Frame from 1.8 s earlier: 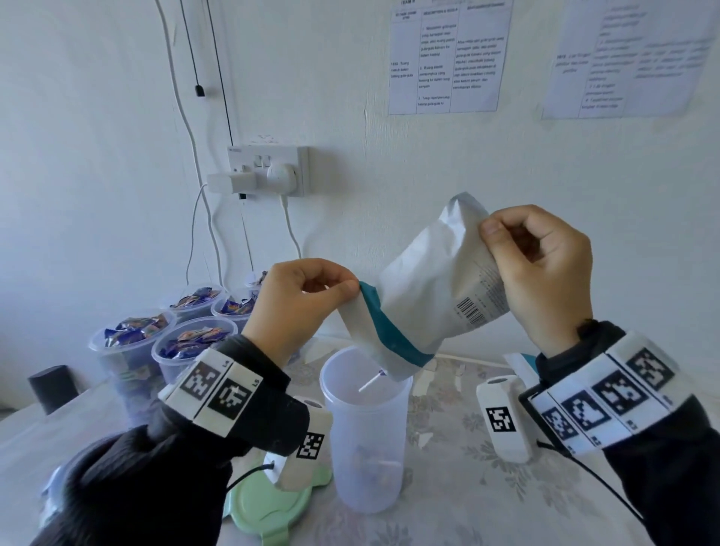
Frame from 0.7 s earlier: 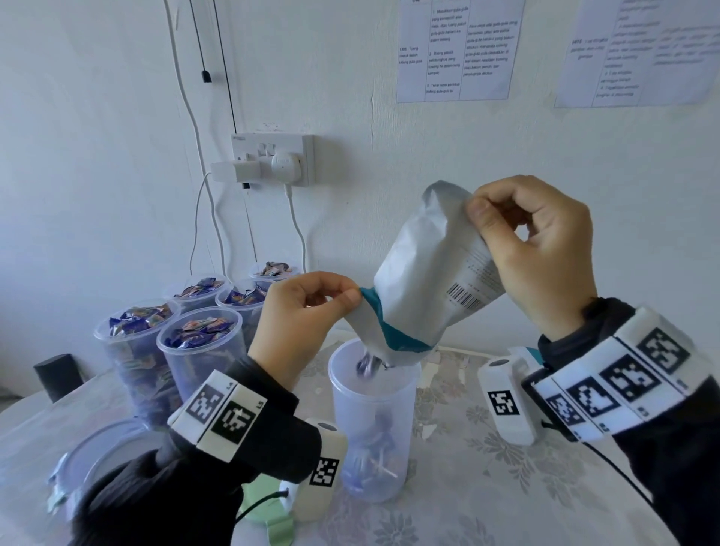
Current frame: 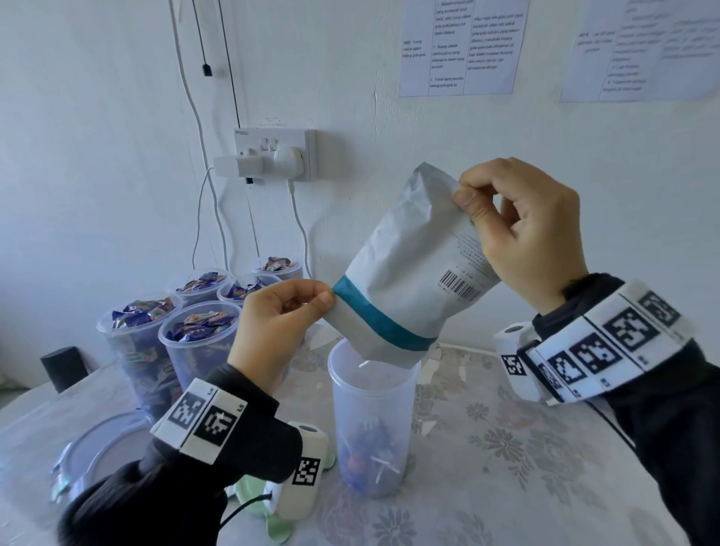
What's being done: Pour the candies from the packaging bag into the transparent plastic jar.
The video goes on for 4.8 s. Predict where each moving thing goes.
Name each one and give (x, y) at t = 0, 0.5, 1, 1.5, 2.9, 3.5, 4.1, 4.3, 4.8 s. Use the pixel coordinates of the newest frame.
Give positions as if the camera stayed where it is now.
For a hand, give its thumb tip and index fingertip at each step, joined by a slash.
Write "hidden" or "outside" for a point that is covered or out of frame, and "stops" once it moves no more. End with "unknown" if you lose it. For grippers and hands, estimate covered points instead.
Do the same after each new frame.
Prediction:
white candy bag with teal stripe: (414, 270) (417, 267) (409, 277) (400, 274) (415, 263) (297, 312) (362, 399) (380, 433) (398, 456)
transparent plastic jar: (374, 417) (374, 417) (374, 417) (374, 417) (374, 417) (374, 417) (472, 354) (462, 359) (425, 391)
left hand: (330, 294)/(334, 290) (337, 298)/(341, 296) (338, 303)/(343, 302) (331, 299)/(336, 302) (319, 298)/(296, 261) (259, 338)/(255, 302) (320, 400)/(342, 367) (356, 420)/(373, 393) (408, 353)/(405, 322)
right hand: (468, 181)/(465, 197) (469, 177)/(466, 194) (449, 182)/(447, 198) (457, 181)/(455, 197) (484, 258)/(460, 235) (370, 414)/(402, 309) (467, 368)/(496, 292) (457, 370)/(486, 299) (436, 397)/(452, 324)

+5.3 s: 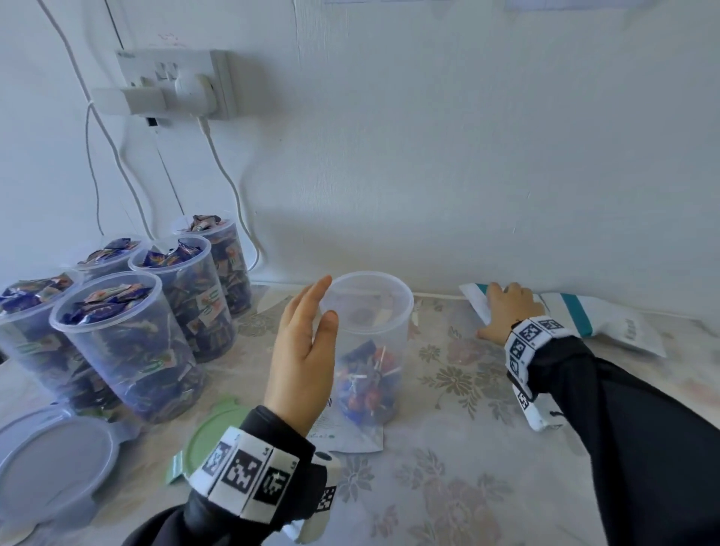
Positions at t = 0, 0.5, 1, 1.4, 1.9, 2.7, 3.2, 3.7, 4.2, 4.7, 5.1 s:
white candy bag with teal stripe: (495, 306) (513, 332) (527, 461) (525, 473) (531, 488) (534, 491) (539, 458) (507, 449) (491, 391) (475, 300) (453, 214)
left hand: (335, 308)/(334, 276) (445, 373)/(461, 366) (511, 383)/(502, 419) (504, 425)/(487, 441) (505, 435)/(480, 449) (480, 435)/(491, 465) (472, 419)/(453, 434) (436, 411)/(419, 430) (422, 356)/(413, 376) (390, 282)/(378, 302) (345, 175)/(356, 173)
right hand: (480, 329)/(494, 298) (543, 296)/(555, 310) (499, 422)/(529, 437) (508, 441)/(517, 458) (507, 458)/(558, 471) (519, 446)/(571, 466) (529, 419)/(589, 449) (518, 405)/(570, 433) (513, 369)/(489, 386) (522, 267)/(514, 279) (535, 166)/(523, 188)

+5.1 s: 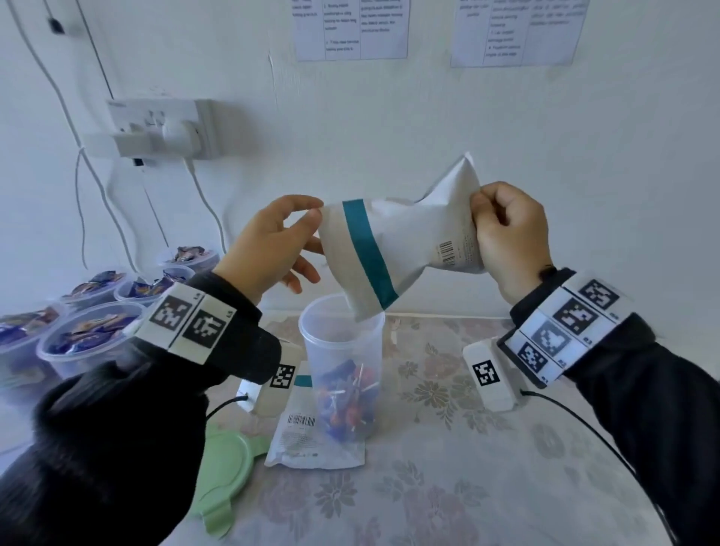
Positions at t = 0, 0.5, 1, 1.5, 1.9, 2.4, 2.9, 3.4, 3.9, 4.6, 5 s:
white candy bag with teal stripe: (403, 239) (385, 242) (380, 241) (372, 226) (373, 219) (370, 225) (369, 213) (365, 219) (365, 229) (357, 232) (360, 239)
left hand: (317, 208)/(327, 206) (317, 244)/(317, 247) (318, 244)/(323, 243) (305, 246)/(309, 242) (302, 246)/(306, 241) (304, 254)/(308, 250) (296, 250)/(301, 247) (295, 249)/(299, 252) (295, 265)/(296, 273) (281, 280)/(286, 280) (301, 291)/(305, 267)
right hand: (479, 196)/(469, 215) (451, 181)/(443, 196) (429, 175)/(423, 190) (431, 159)/(423, 174) (433, 153)/(424, 168) (422, 156)/(412, 171) (429, 140)/(420, 157) (428, 143)/(422, 159) (427, 158)/(420, 171) (395, 163)/(390, 158) (396, 199)/(366, 192)

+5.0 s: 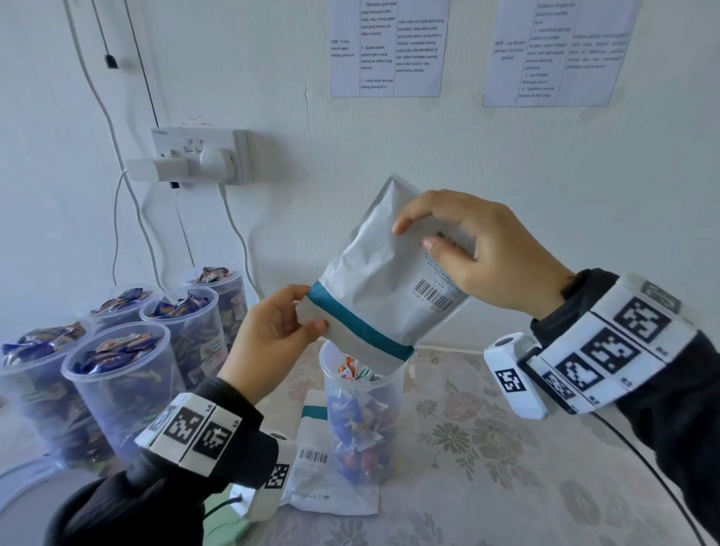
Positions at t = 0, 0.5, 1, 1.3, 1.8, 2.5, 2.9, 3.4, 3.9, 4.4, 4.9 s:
white candy bag with teal stripe: (388, 277) (392, 260) (342, 294) (320, 320) (289, 370) (328, 450) (351, 464) stops
white candy bag with teal stripe: hidden hidden (586, 377) (586, 377) (586, 377) (586, 377) (586, 377) (614, 377) (571, 352) (513, 436) (501, 521)
transparent plastic jar: (363, 408) (363, 408) (363, 408) (363, 408) (378, 400) (378, 394) (376, 399) (378, 404) stops
left hand: (324, 325)/(331, 302) (313, 305)/(286, 272) (308, 317)/(277, 293) (281, 345)/(278, 314) (243, 391)/(255, 357) (310, 423)/(324, 409) (372, 386)/(360, 333) (365, 389)/(354, 335) (366, 385)/(348, 327) (458, 431)/(472, 416) (499, 453)/(483, 492)
right hand: (429, 240)/(399, 232) (469, 238)/(429, 222) (385, 353)/(398, 310) (389, 374)/(412, 308) (380, 398)/(398, 349) (389, 402)/(415, 358) (407, 393)/(414, 343) (552, 381)/(554, 364) (582, 360)/(582, 358) (550, 393)/(554, 400) (517, 503)/(540, 537)

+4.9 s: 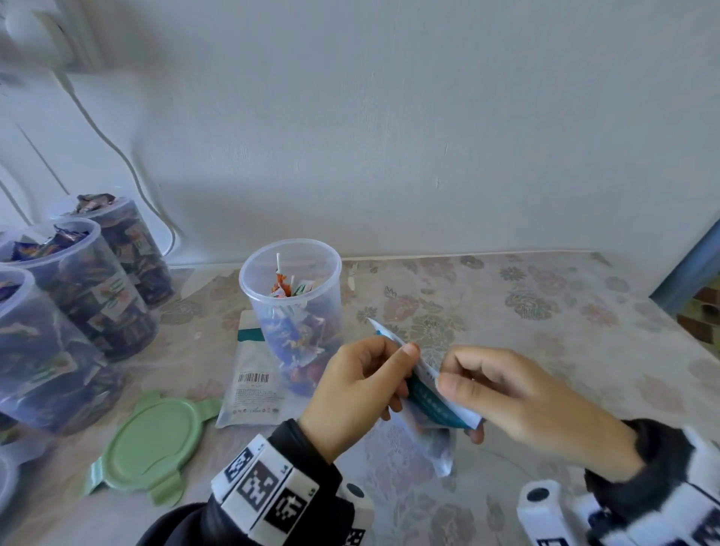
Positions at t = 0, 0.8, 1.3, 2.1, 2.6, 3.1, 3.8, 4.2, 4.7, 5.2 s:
white candy bag with teal stripe: (428, 400) (426, 405) (423, 402) (409, 387) (401, 338) (364, 273) (355, 158) (335, 159) (334, 137) (332, 149)
left hand: (424, 341)/(410, 378) (395, 372)/(400, 377) (388, 380)/(398, 387) (383, 388)/(344, 407) (345, 325)/(363, 350) (300, 238)/(319, 271) (243, 135)/(253, 125) (236, 163)/(232, 167) (229, 167)/(227, 176) (241, 173)/(240, 174)
right hand: (436, 382)/(459, 407) (423, 381)/(453, 390) (423, 378)/(465, 379) (437, 360)/(472, 374) (438, 323)/(419, 328) (437, 250)/(402, 248) (426, 89)/(421, 95) (386, 72)/(387, 80) (392, 41)/(394, 43) (374, 55)/(375, 62)

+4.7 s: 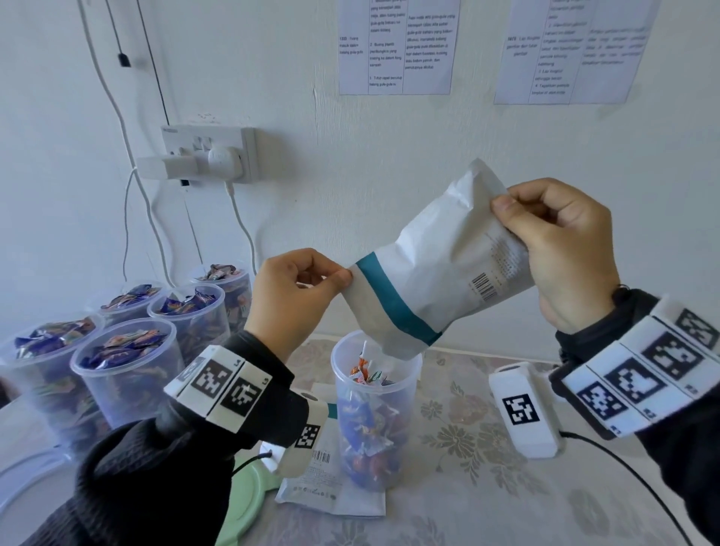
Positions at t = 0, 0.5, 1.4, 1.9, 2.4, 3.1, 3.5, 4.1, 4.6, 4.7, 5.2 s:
white candy bag with teal stripe: (436, 261) (434, 270) (425, 258) (428, 266) (423, 249) (419, 246) (414, 243) (414, 228) (407, 215) (408, 228) (408, 243)
left hand: (345, 271)/(344, 279) (354, 277)/(355, 279) (344, 275)/(348, 274) (349, 282)/(355, 282) (337, 278)/(344, 277) (333, 278)/(339, 277) (332, 273)/(335, 274) (334, 263)/(339, 262) (324, 256)/(329, 257) (332, 264)/(337, 263) (331, 271)/(339, 272)
right hand: (493, 196)/(496, 202) (477, 205)/(479, 213) (479, 191)/(484, 197) (465, 197)/(465, 202) (469, 181)/(471, 187) (457, 172)/(460, 177) (453, 165)/(454, 170) (435, 146)/(435, 152) (437, 135)/(437, 142) (430, 148)/(429, 154) (436, 155)/(433, 168)

